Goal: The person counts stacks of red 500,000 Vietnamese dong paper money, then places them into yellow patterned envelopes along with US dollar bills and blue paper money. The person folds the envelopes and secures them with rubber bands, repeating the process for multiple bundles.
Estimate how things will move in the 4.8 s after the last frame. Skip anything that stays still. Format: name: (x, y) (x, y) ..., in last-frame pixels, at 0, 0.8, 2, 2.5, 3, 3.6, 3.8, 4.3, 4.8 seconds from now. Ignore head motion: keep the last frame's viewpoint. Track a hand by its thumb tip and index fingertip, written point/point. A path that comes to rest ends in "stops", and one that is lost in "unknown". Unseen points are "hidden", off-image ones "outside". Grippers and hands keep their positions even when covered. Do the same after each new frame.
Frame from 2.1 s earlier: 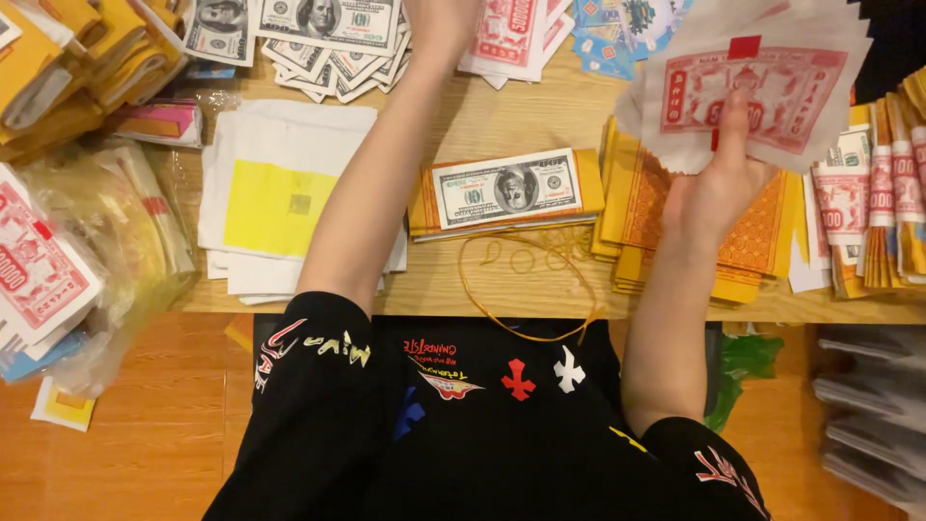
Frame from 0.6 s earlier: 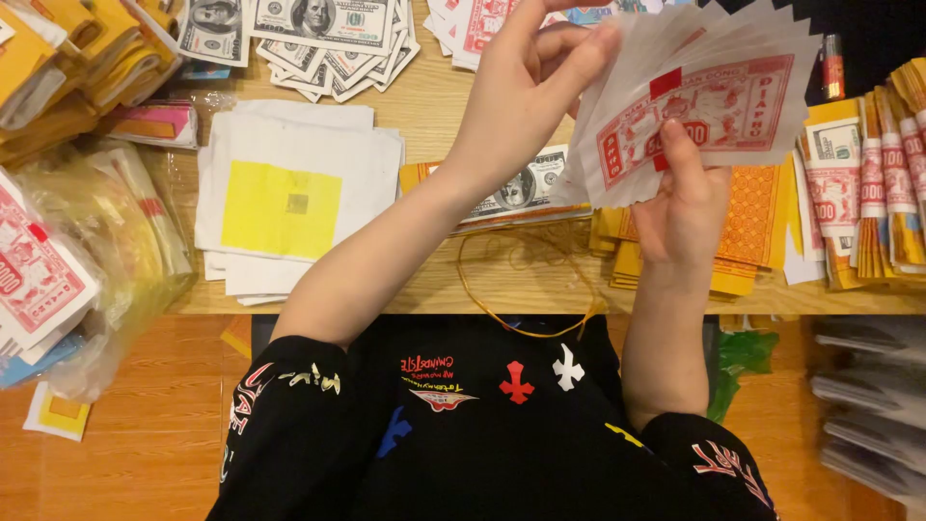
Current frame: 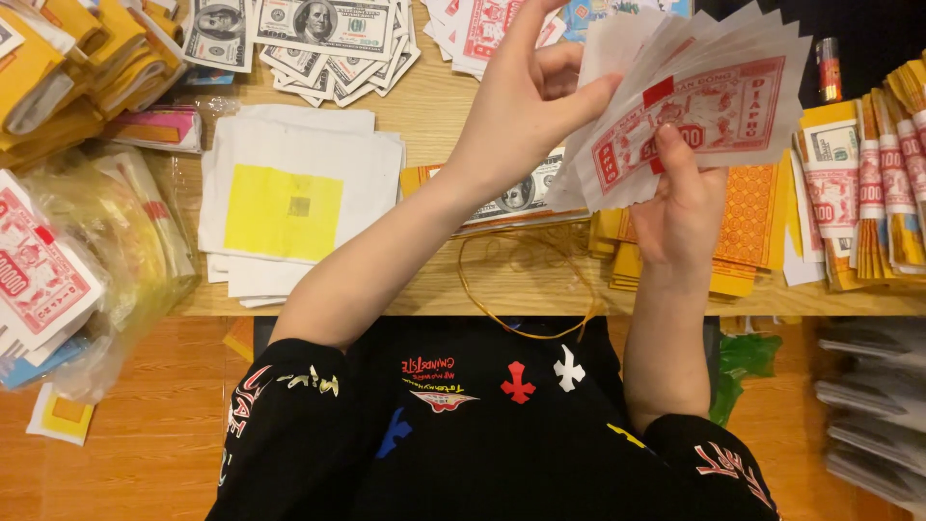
stack of red 500,000 notes with red band: (687, 113) (658, 157) (590, 173) (590, 173) (590, 173) (590, 176) (593, 176) (584, 155) (594, 130)
small batch of red 500,000 notes: hidden (614, 106) (505, 160) (528, 42) (502, 27) stops
left hand: (617, 81)/(605, 8) (588, 169)/(596, 149) (481, 168)/(485, 158) (420, 112)/(418, 91) (554, 215)/(549, 205) (574, 155)/(550, 129) (566, 150)/(555, 136) (561, 126)/(549, 120) (565, 105)/(551, 87)
right hand: (664, 129)/(693, 87) (632, 154)/(674, 123) (520, 169)/(527, 137) (576, 27)/(583, 38) (570, 40)/(578, 38) (587, 155)/(581, 73) (589, 153)/(582, 68) (602, 141)/(652, 55) (598, 132)/(609, 104)

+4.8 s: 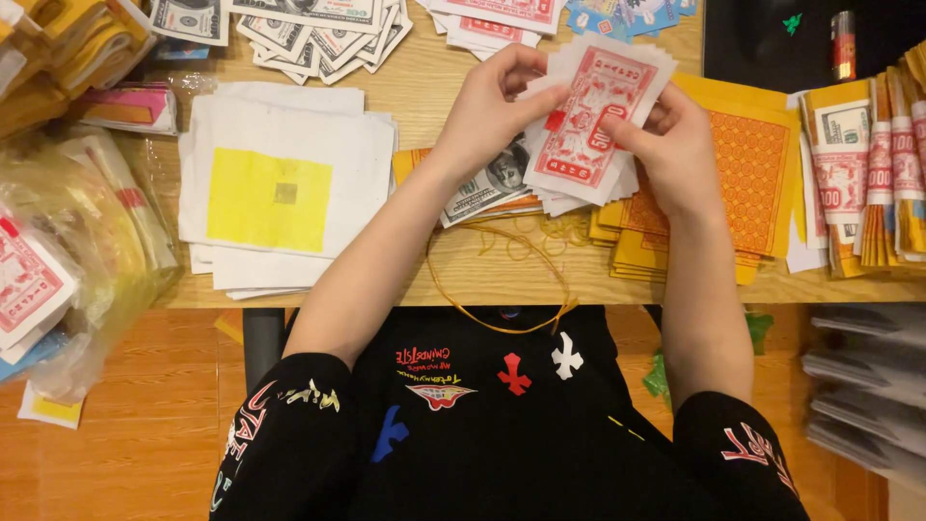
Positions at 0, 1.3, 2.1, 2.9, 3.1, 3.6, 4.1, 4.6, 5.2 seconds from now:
stack of red 500,000 notes with red band: (598, 120) (643, 112) (651, 111) (650, 111) (646, 117) (627, 133) (639, 128) (647, 125) (621, 143)
small batch of red 500,000 notes: hidden hidden hidden hidden hidden hidden (543, 108) (500, 92) (532, 135)
left hand: (567, 93)/(553, 73) (568, 103)/(576, 90) (571, 99)/(563, 109) (574, 109)/(582, 83) (571, 101)/(579, 79) (575, 94)/(582, 88) (568, 142)/(588, 119) (471, 115)/(450, 30) (498, 149)/(482, 101)
right hand: (602, 122)/(614, 91) (649, 125)/(657, 102) (653, 123)/(662, 95) (649, 124)/(660, 99) (646, 128)/(656, 108) (625, 140)/(634, 123) (629, 138)/(637, 122) (650, 124)/(654, 104) (548, 152)/(553, 115)

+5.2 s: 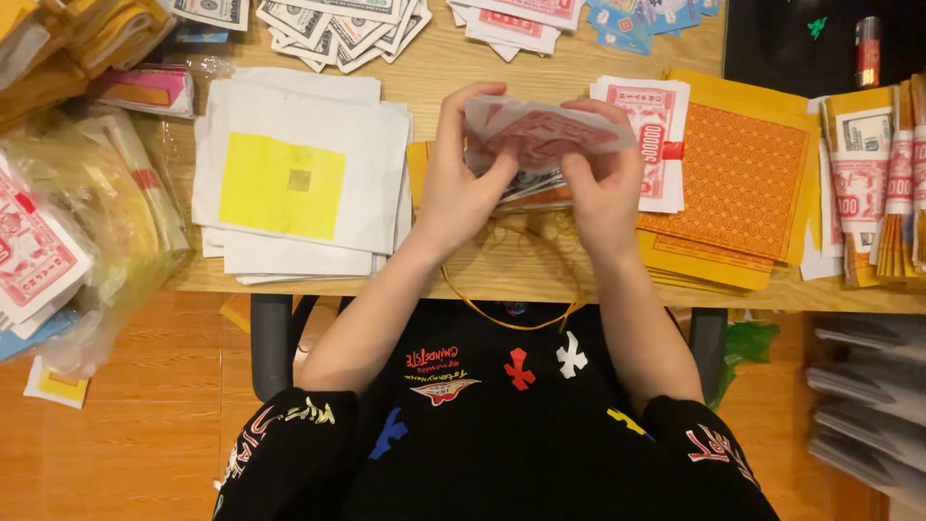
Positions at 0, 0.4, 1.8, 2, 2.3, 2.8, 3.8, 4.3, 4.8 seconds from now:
stack of red 500,000 notes with red band: (642, 142) (642, 142) (642, 142) (632, 137) (629, 129) (604, 80) (574, 50) hidden hidden
small batch of red 500,000 notes: (550, 130) (535, 132) (513, 6) stops
few loose red 500,000 notes: hidden hidden hidden hidden (655, 17) (707, 49) hidden hidden hidden
left hand: (516, 142)/(502, 93) (496, 160)/(489, 104) (628, 85)/(584, 71) (611, 93)/(598, 45) (623, 78)/(617, 83) (592, 4)/(599, 26) (583, 58)/(593, 67) unknown
right hand: (567, 147)/(573, 110) (549, 163)/(563, 106) unknown

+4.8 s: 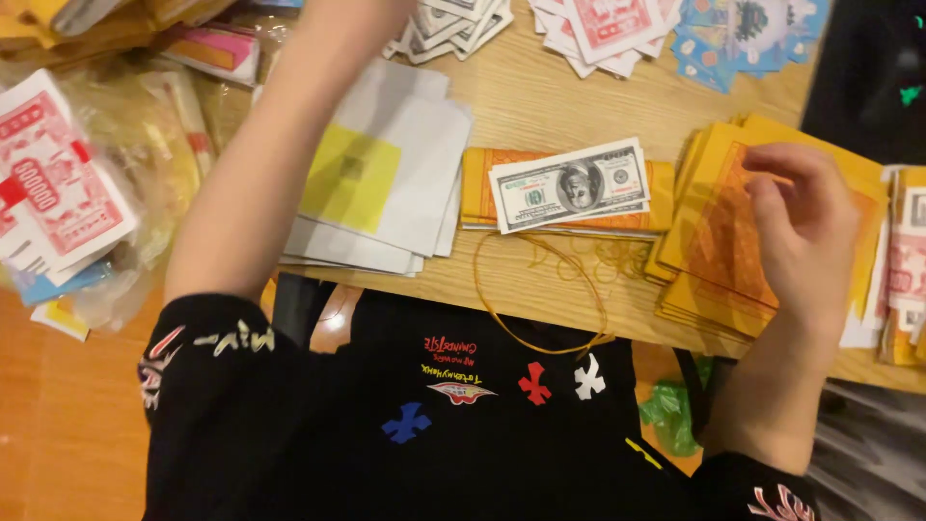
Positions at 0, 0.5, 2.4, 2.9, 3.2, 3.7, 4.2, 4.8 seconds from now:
small batch of red 500,000 notes: (612, 20) (612, 20) hidden (596, 10) (654, 66) (611, 182) (559, 162) (570, 186)
folded yellow envelope bundle with dollar bills: (570, 188) (578, 191) (444, 134) (450, 143) (481, 135) (552, 175) (535, 168) (564, 179)
left hand: (494, 34)/(489, 33) (573, 240)/(619, 183) (446, 135)/(436, 111) (443, 138)/(438, 114) (476, 134)/(475, 98) (529, 117)/(554, 131) (523, 137)/(528, 113) (564, 170)/(561, 137)
right hand: (763, 176)/(760, 158) (650, 230)/(651, 197) unknown

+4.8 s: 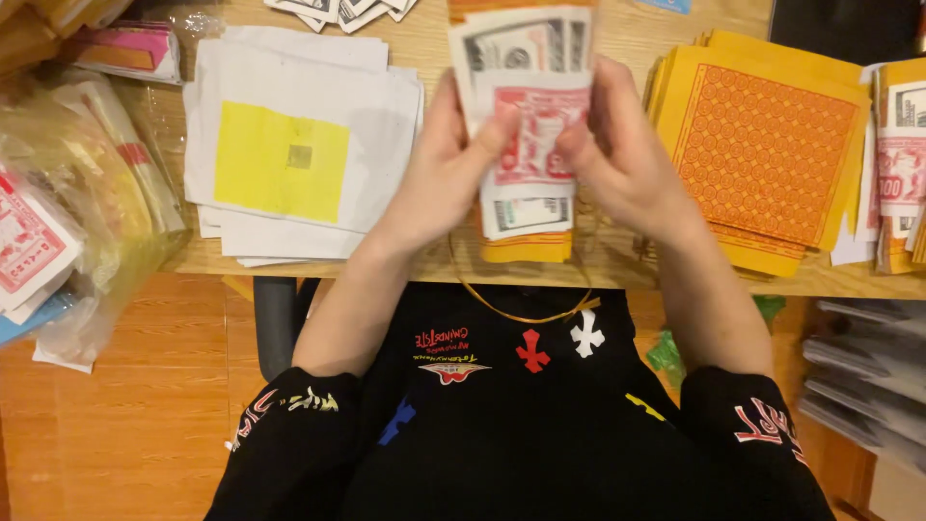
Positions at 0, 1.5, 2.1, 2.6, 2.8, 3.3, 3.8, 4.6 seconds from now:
small batch of red 500,000 notes: (532, 133) (536, 238) (558, 188) (606, 166) (609, 144) (620, 74) (671, 105) (587, 105)
folded yellow envelope bundle with dollar bills: (525, 127) (531, 206) (546, 154) (639, 116) (576, 81) (573, 96) (721, 59) (597, 56)
small yellow rubber band: hidden (581, 207) (620, 181) (632, 171) (638, 166) (623, 187) hidden hidden
left hand: (516, 113)/(510, 79) (522, 189)/(534, 178) (531, 158)/(536, 125) (563, 168)/(513, 97) (639, 174)/(592, 156) (561, 282)/(618, 217) (489, 59)/outside (528, 80)/(536, 80)
right hand: (558, 133)/(550, 67) (593, 207)/(590, 207) (594, 202)/(613, 138) (618, 160)/(661, 121) (613, 120)/(629, 109) (612, 102)/(604, 99) (728, 78)/(760, 44) (606, 116)/(632, 170)

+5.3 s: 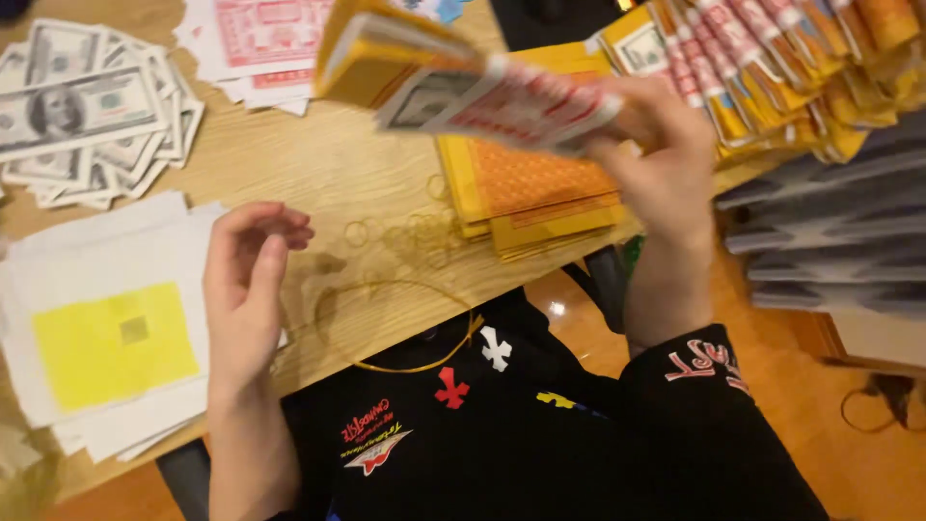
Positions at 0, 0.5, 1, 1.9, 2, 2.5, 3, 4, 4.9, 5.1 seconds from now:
white paper sheets with yellow square: (119, 326) (119, 326) (119, 326) (119, 326) (119, 326) (110, 315) (126, 336) (154, 176) (268, 183) (287, 196)
yellow envelope sheets with orange pattern: (543, 162) (543, 162) (543, 162) (543, 162) (543, 162) (503, 115) (502, 117) hidden (264, 131) (235, 101)
left hand: (278, 240)/(279, 215) (270, 251)/(286, 247) (103, 315)/(128, 298) (119, 422)/(130, 340) (120, 412)/(125, 329) (144, 363)/(77, 309) (105, 438)/(126, 332) (146, 214)/(105, 153) (378, 211)/(256, 133) (401, 243)/(277, 145)

